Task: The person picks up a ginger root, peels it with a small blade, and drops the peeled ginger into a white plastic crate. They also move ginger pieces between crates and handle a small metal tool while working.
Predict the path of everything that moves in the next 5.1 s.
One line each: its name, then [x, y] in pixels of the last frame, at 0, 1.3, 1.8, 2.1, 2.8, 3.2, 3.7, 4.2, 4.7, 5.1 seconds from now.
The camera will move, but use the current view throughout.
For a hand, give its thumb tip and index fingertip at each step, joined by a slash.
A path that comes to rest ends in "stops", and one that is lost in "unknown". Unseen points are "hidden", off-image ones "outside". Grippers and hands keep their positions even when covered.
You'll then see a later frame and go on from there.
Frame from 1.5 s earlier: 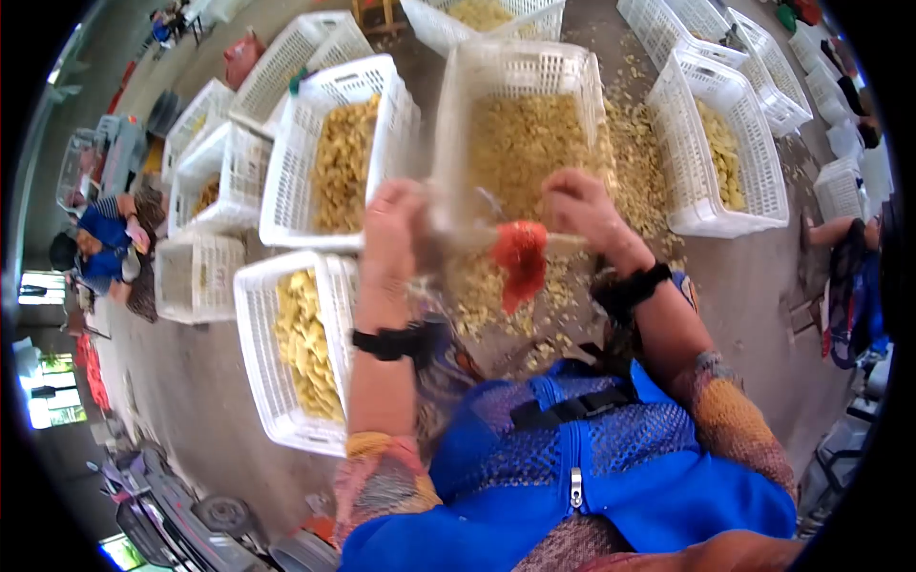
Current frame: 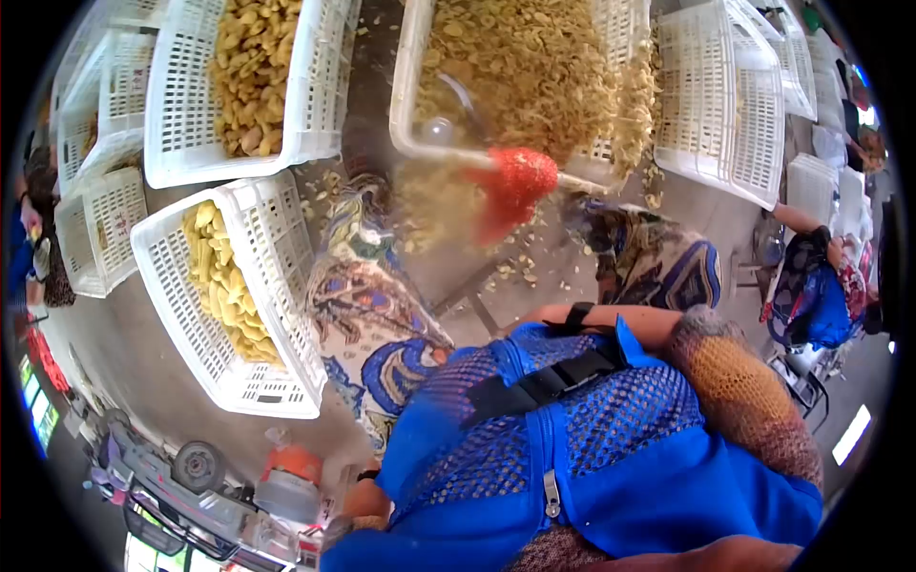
white crate of peelings with red mesh on rim: [522, 71] [522, 71] [488, 53] [494, 52] [504, 39] [493, 43] [493, 47] [507, 52] stops
left hand: [383, 389]/[383, 385] [242, 354]/[240, 349] [229, 274]/[219, 263] [226, 292]/[216, 287] [235, 250]/[218, 261] [250, 220]/[231, 213] [197, 226]/[185, 226] [264, 307]/[253, 297] [271, 353]/[264, 349] [245, 287]/[234, 276]
right hand: [518, 324]/[505, 319] [474, 322]/[460, 309] [469, 163]/[464, 141] [474, 155]/[467, 136] [482, 152]/[482, 134] [464, 159]/[462, 146] [465, 161]/[461, 150] [471, 161]/[479, 141] [471, 161]/[473, 144] [477, 162]/[472, 146]

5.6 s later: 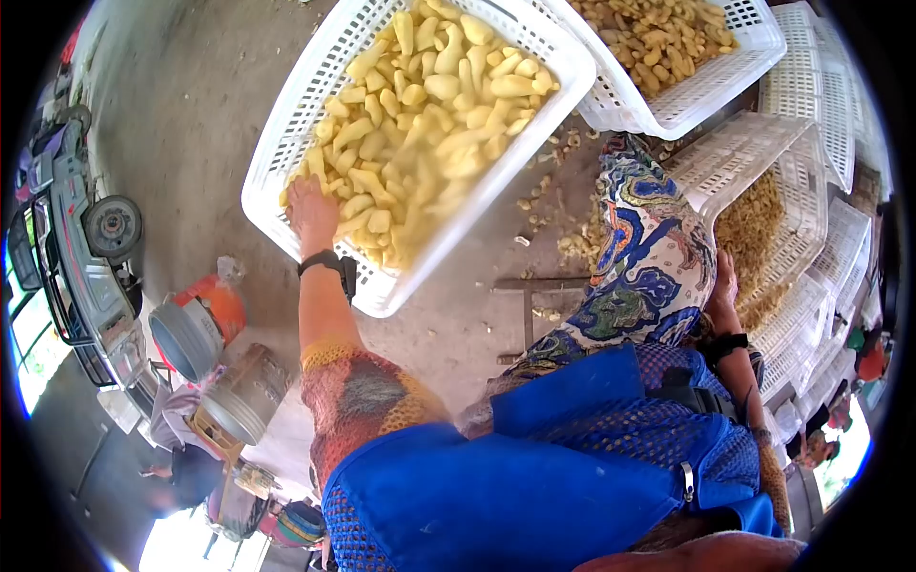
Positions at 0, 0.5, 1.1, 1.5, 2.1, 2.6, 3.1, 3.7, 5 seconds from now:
curved knife with dark handle: hidden hidden hidden hidden hidden [707, 212] [719, 210] [686, 201] [802, 410]
round metal peeler: hidden hidden hidden hidden [669, 202] [669, 202] [669, 202] [669, 202] [784, 345]
white crate of peelings with red mesh on rim: [749, 222] [751, 225] [760, 239] [781, 260] [761, 230] stops
left hand: [333, 194]/[319, 177] [400, 270]/[395, 260] [463, 218]/[450, 205] [507, 250]/[492, 219] [458, 297]/[449, 295] [546, 226]/[536, 222] [511, 239]/[501, 236] [501, 247]/[491, 243] [790, 411]/[793, 399]
right hand: [708, 259]/[714, 260] [705, 266]/[713, 255] [713, 310]/[718, 292] [743, 363]/[753, 347] [774, 265]/[772, 259] [698, 236]/[695, 234] [709, 214]/[704, 209] [675, 206]/[676, 206] [797, 425]/[804, 401]

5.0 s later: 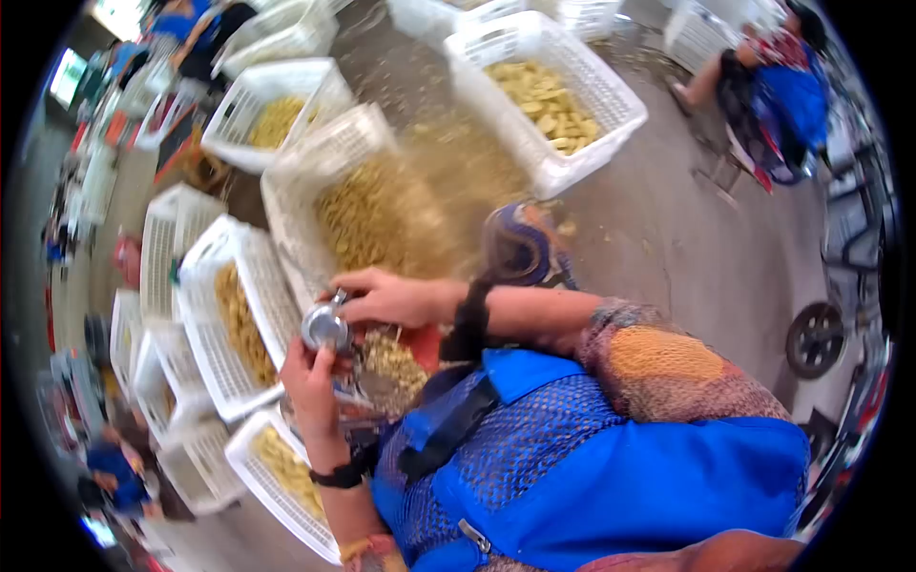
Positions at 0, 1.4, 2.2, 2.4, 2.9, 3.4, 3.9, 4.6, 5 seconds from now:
curved knife with dark handle: [341, 296] [392, 198] [400, 171] [422, 165] [374, 234] [390, 232] [385, 235] [405, 227] [384, 256]
round metal peeler: [323, 329] [391, 215] [423, 194] [414, 180] [377, 264] [363, 279] [397, 310] [350, 305] [351, 303]
left hand: [327, 346]/[326, 336] [444, 372]/[451, 370] [439, 390]/[453, 385] [458, 386]/[461, 385] [355, 306]/[352, 296] [340, 279]/[343, 272] [385, 301]/[391, 292] [343, 322]/[344, 313] [341, 324]/[329, 318]
right hand: [335, 323]/[322, 314] [381, 221]/[378, 214] [394, 180]/[385, 174] [409, 177]/[404, 169] [375, 269]/[369, 259] [386, 259]/[387, 247] [372, 263]/[360, 251] [391, 252]/[392, 239] [383, 281]/[384, 270]

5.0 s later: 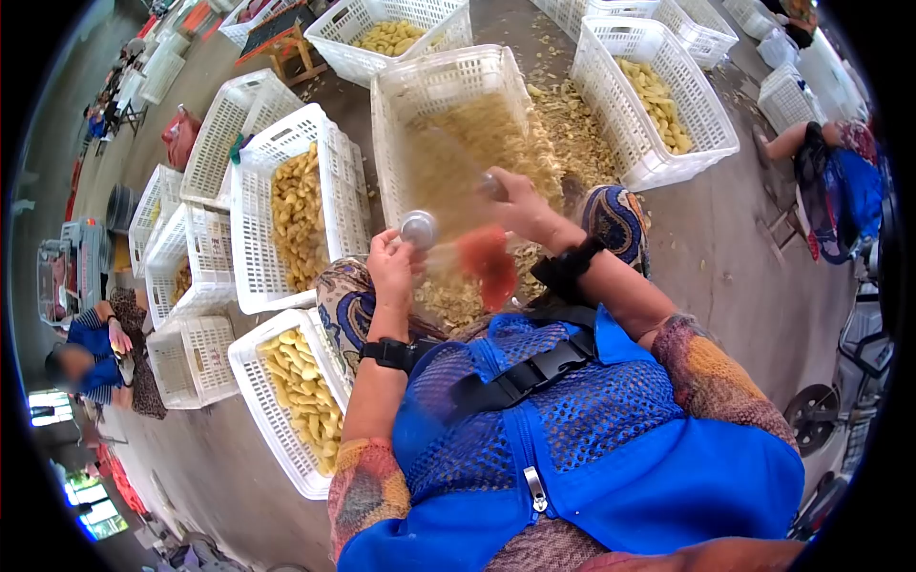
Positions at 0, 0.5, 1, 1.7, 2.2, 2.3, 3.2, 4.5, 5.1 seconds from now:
curved knife with dark handle: [484, 180] [457, 191] [457, 190] [466, 204] [473, 183] [473, 178] [558, 117] [438, 133] [436, 144]
round metal peeler: [417, 229] [428, 222] [437, 220] [443, 227] [437, 215] [439, 211] [523, 136] [427, 170] [421, 186]
left hand: [411, 238]/[398, 231] [418, 230]/[411, 228] [425, 230]/[416, 226] [441, 234]/[431, 219] [433, 232]/[425, 227] [436, 230]/[430, 226] [410, 232]/[393, 234] [324, 222]/[321, 221] [263, 197]/[276, 172]
right hand: [476, 203]/[479, 193] [454, 229]/[452, 218] [456, 227]/[452, 219] [462, 226]/[457, 213] [460, 215]/[447, 196] [458, 215]/[446, 196] [532, 133]/[532, 128] [430, 164]/[429, 158] [426, 182]/[421, 173]

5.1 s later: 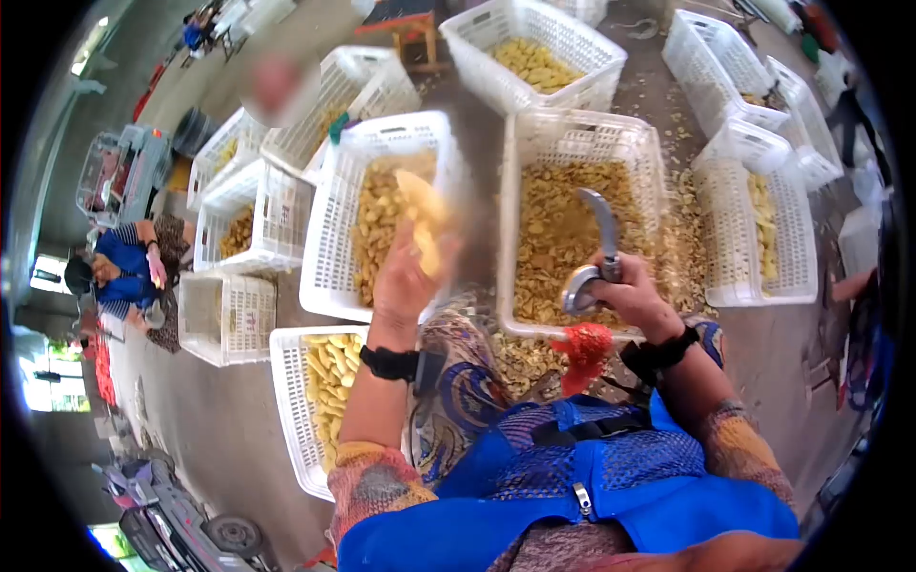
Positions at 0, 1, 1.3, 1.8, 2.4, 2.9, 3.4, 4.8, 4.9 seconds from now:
curved knife with dark handle: [610, 253] [619, 277] [642, 271] hidden hidden hidden hidden [648, 242] [642, 246]
round metal peeler: [581, 289] [607, 294] [614, 296] [592, 303] [565, 296] [581, 297] [579, 306] [624, 270] [590, 317]
ginger root: [424, 219] [569, 331] [571, 319] [568, 325] [535, 318] [551, 336] [539, 341] [561, 332] [551, 332]
left hand: [415, 241]/[426, 208] [559, 345]/[567, 330] [577, 343]/[576, 311] [583, 346]/[579, 315] [546, 336]/[538, 301] [557, 335]/[563, 317] [538, 338]/[548, 324] [552, 337]/[567, 325] [546, 331]/[567, 322]
right hand: [588, 287]/[586, 276] [632, 283]/[636, 283] [615, 299]/[614, 284] [595, 302]/[602, 288] [577, 289]/[584, 277] [582, 301]/[588, 292] [584, 305]/[588, 288] [624, 269]/[626, 260] [592, 318]/[592, 299]

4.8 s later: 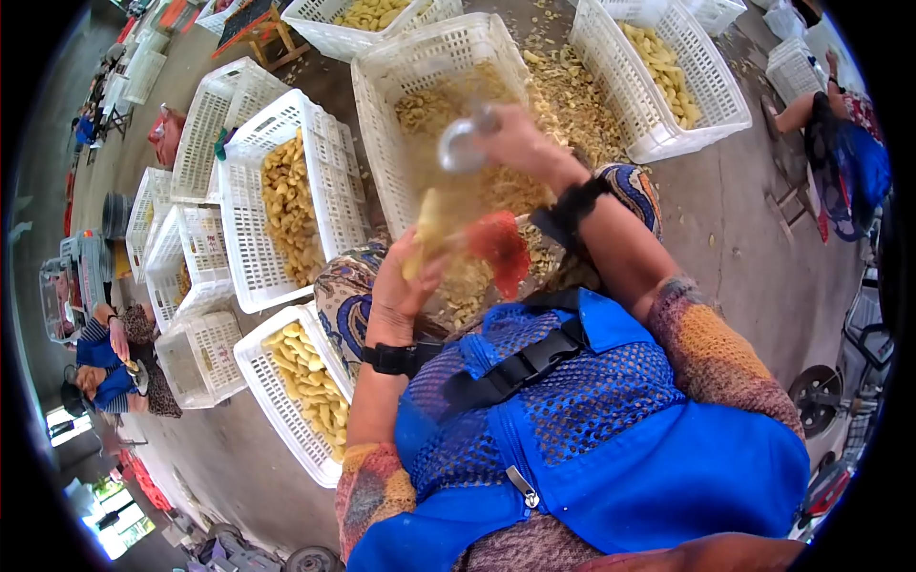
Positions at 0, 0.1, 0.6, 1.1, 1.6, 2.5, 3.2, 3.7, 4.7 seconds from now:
curved knife with dark handle: [477, 109] [472, 115] [450, 148] [477, 119] hidden hidden hidden [480, 107] [458, 133]
round metal peeler: [462, 146] [444, 206] [440, 187] [460, 158] [458, 187] [463, 161] [450, 186] [465, 142] [446, 174]
ginger root: [425, 233] [417, 238] [433, 247] [435, 219] [450, 239] [436, 226] [426, 217] [435, 232] [419, 218]
left hand: [412, 240]/[433, 224] [406, 237]/[434, 222] [419, 240]/[448, 228] [425, 229]/[437, 220] [436, 240]/[446, 229] [416, 236]/[430, 226] [405, 232]/[422, 223] [409, 241]/[426, 231] [436, 233]/[421, 220]
right hand: [458, 144]/[464, 136] [442, 206]/[440, 188] [439, 185]/[440, 182] [458, 164]/[457, 159] [460, 183]/[464, 170] [457, 165]/[462, 156] [449, 179]/[450, 168] [462, 139]/[467, 136] [447, 174]/[450, 170]

